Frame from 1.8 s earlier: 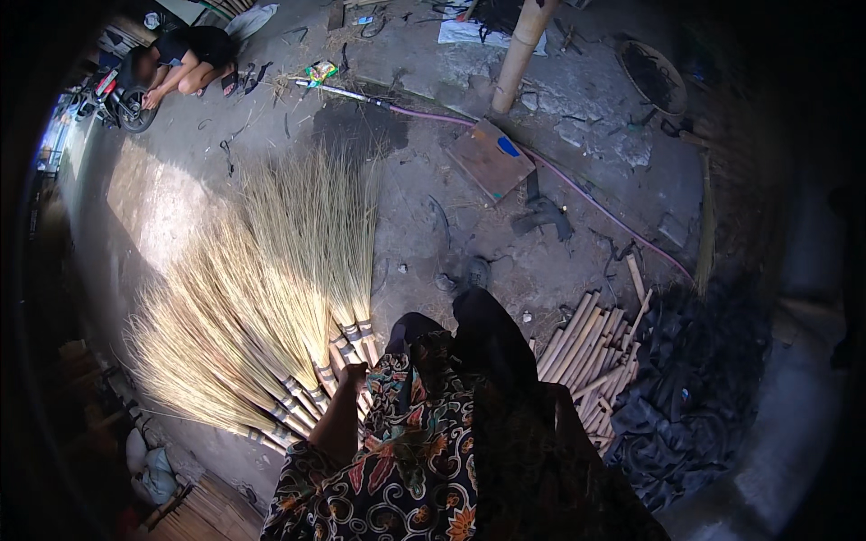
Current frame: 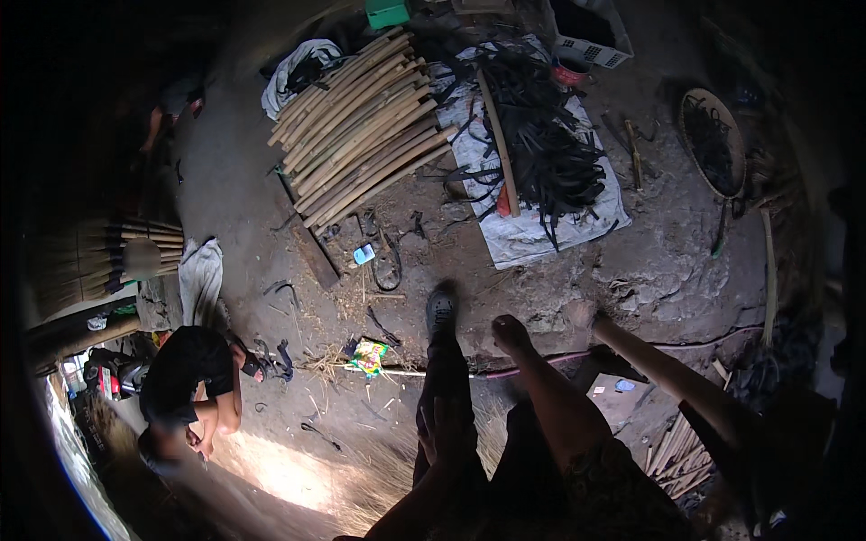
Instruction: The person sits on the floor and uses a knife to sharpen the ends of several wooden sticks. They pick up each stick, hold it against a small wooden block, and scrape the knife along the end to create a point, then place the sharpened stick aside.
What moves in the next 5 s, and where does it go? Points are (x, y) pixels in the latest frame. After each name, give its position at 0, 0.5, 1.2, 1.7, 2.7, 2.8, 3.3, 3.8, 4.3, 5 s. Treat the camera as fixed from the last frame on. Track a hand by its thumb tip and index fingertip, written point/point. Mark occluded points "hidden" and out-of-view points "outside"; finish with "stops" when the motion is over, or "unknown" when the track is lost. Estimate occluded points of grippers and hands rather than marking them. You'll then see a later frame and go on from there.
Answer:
knife with orange handle: (502, 196) (499, 187) (486, 266) (520, 425) outside outside outside outside outside (597, 539)
left hand: (473, 426)/(453, 401) (431, 402)/(422, 383) (439, 397)/(430, 385) (477, 407)/(468, 395) (526, 462)/(532, 451) (537, 479)/(546, 472) (591, 506)/(594, 504) (613, 512)/(612, 502) (611, 538)/(610, 532) (623, 507)/(633, 499)
right hand: (490, 322)/(493, 321) (495, 221)/(513, 204) (483, 308)/(492, 317) (523, 438)/(530, 456) (494, 538)/(486, 537) outside (529, 534)/(522, 531) outside outside (585, 534)/(581, 533)

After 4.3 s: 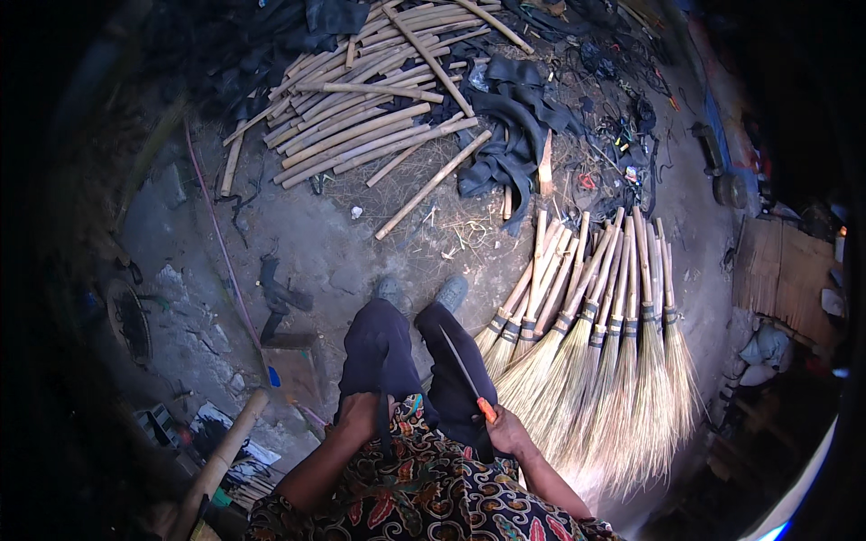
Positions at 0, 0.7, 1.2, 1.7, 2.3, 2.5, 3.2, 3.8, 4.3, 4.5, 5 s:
knife with orange handle: (467, 376) (553, 217) (554, 210) (554, 210) (561, 194) (550, 206) stops
bundle of black rubber strips: (506, 146) (506, 146) (504, 150) (519, 71) (517, 93) stops
pale bamboo stick: (507, 203) (507, 203) (507, 203) (507, 203) (507, 203) (509, 146) (465, 169) (416, 160) (375, 150) (378, 137) (389, 135)
left hand: (392, 411)/(384, 410) (460, 208)/(451, 177) (483, 168)/(483, 152) (551, 30)/(543, 10) (449, 170)/(443, 156) (450, 166)/(445, 156) (473, 167)/(468, 165) (379, 196)/(373, 191) (303, 150)/(299, 140) (331, 132)/(294, 130) (343, 113)/(350, 111)
right hand: (478, 419)/(480, 412) (542, 241)/(539, 252) (538, 231)/(544, 240) (538, 229)/(542, 237) (541, 200)/(555, 198) (506, 186)/(514, 185) (469, 200)/(467, 198) (545, 206)/(551, 204) (530, 184)/(537, 179) (515, 181)/(520, 174) (502, 190)/(512, 179)

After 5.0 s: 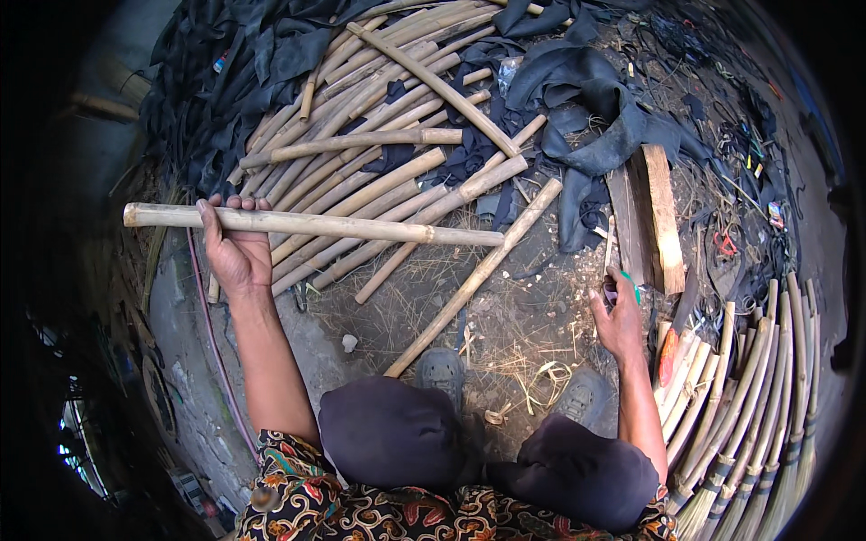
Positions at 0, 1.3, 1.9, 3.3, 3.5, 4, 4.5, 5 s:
pale bamboo stick: (318, 226) (516, 249) (534, 237) (679, 224) (667, 226) (649, 57) stops
tan bamboo stick: (475, 277) (475, 277) (475, 277) (483, 265) (482, 263) (480, 267) (477, 208) (513, 140)
left hand: (202, 206)/(222, 197) (483, 275)/(485, 287) (473, 284)/(477, 295) (451, 319)/(436, 315) (451, 320)/(435, 314) (435, 322)/(433, 316) (455, 245)/(474, 262) (532, 175)/(555, 185)
right hand: (593, 297)/(610, 270) (561, 327)/(546, 338) (571, 318)/(556, 330) (653, 309)/(648, 313) (642, 303)/(636, 306) (693, 145)/(693, 129) (668, 269)/(671, 256) (535, 322)/(543, 316)

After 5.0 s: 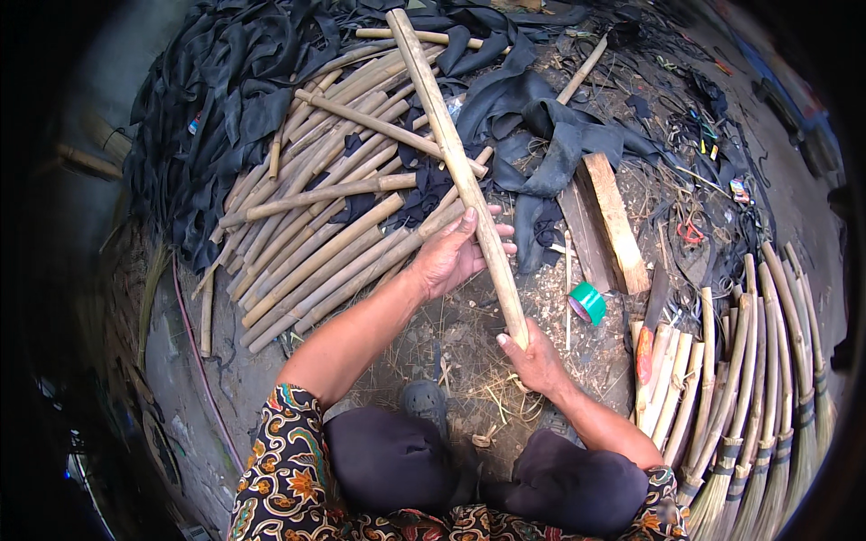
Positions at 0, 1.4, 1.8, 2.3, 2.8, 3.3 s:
tan bamboo stick: (460, 176) (644, 86) stops
thick greyish bamboo stick: (379, 266) (396, 262) (451, 233) (511, 189) (417, 123) (356, 147)
wooden chopping block: (614, 223) (614, 223) (614, 223) (614, 223) (606, 210) (564, 183)
left hand: (470, 207)/(497, 212) (365, 296)/(352, 281) (418, 300)/(418, 294) (459, 172)/(435, 114) outside (118, 45)/outside
right hand: (499, 343)/(509, 336) (554, 280)/(557, 269) (545, 267)/(551, 253) (482, 254)/(500, 224) (609, 261)/(635, 240) (574, 232)/(598, 213)

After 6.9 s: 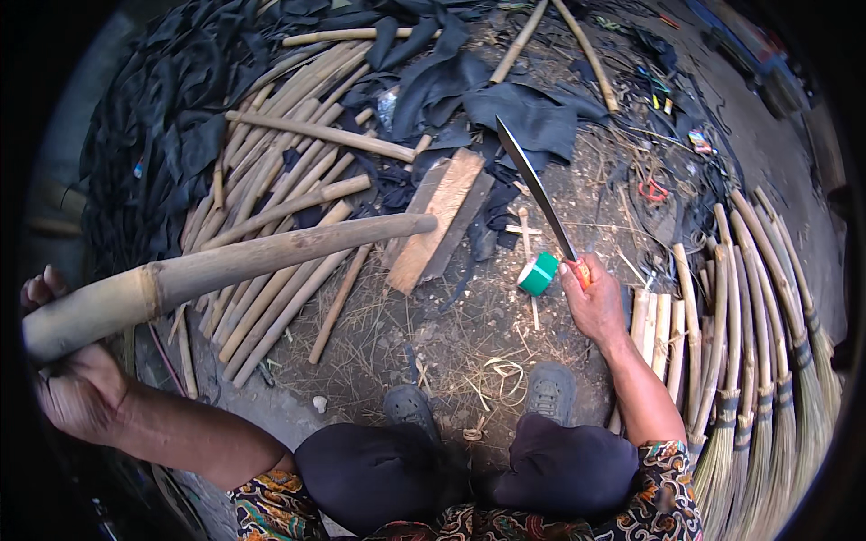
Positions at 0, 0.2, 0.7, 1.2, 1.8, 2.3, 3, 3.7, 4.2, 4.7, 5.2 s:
knife with orange handle: (541, 203) (451, 212) (407, 202) (429, 203) (398, 194) (439, 201) (440, 202) (442, 206) (383, 226) (446, 203) (388, 231)
thick greyish bamboo stick: (230, 264) (214, 276) (225, 298) (220, 304) (221, 296) (219, 289) (238, 290) (252, 304) (261, 314) (239, 302) (247, 324)
right hand: (564, 273)/(571, 271) (490, 270)/(501, 264) (434, 256)/(445, 252) (445, 254)/(458, 259) (429, 251)/(441, 253) (446, 249)/(459, 253) (445, 258)/(459, 259) (454, 259)/(467, 259) (440, 263)/(451, 263) (451, 259)/(463, 258) (441, 266)/(454, 267)

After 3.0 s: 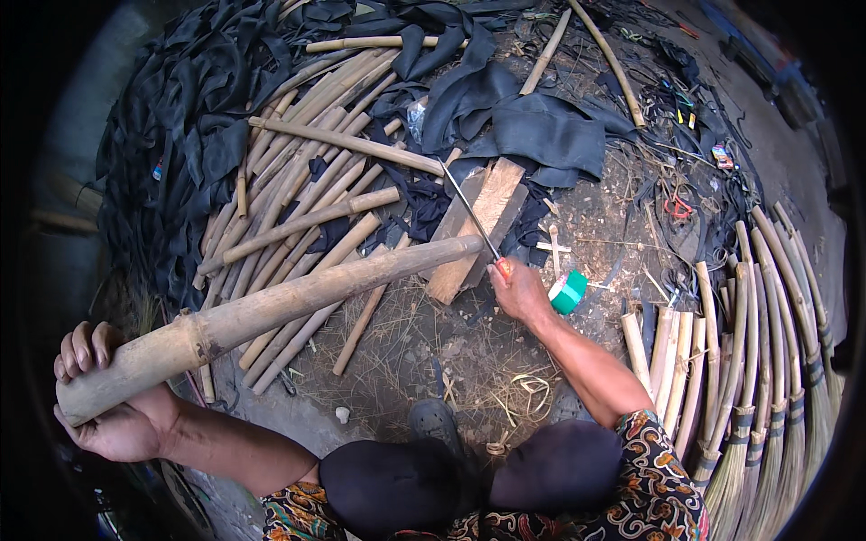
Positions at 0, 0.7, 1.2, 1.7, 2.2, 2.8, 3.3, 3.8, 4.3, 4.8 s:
knife with orange handle: (475, 220) (477, 224) (416, 244) (480, 221) (422, 248) (441, 232) (463, 227) (498, 221) (606, 172) (565, 140)
thick greyish bamboo stick: (271, 308) (286, 323) (295, 332) (272, 321) (282, 345) (285, 337) (284, 349) (303, 317) (490, 106) (556, 151)
left hand: (69, 416)/(71, 380) (82, 447)/(79, 418) (82, 445)/(85, 442) (73, 427)/(78, 415) (79, 457)/(81, 442) (79, 443)/(82, 432) (85, 464)/(102, 471) (77, 439)/(81, 427) outside/(358, 10) (425, 15)/(490, 44)
right hand: (478, 276)/(491, 277) (486, 277)/(499, 277) (473, 281)/(484, 281) (484, 277)/(495, 276) (474, 284)/(487, 285) (475, 287)/(487, 286) (482, 282)/(492, 280) (516, 273)/(526, 281) (597, 276)/(601, 278) (574, 247)/(582, 249)

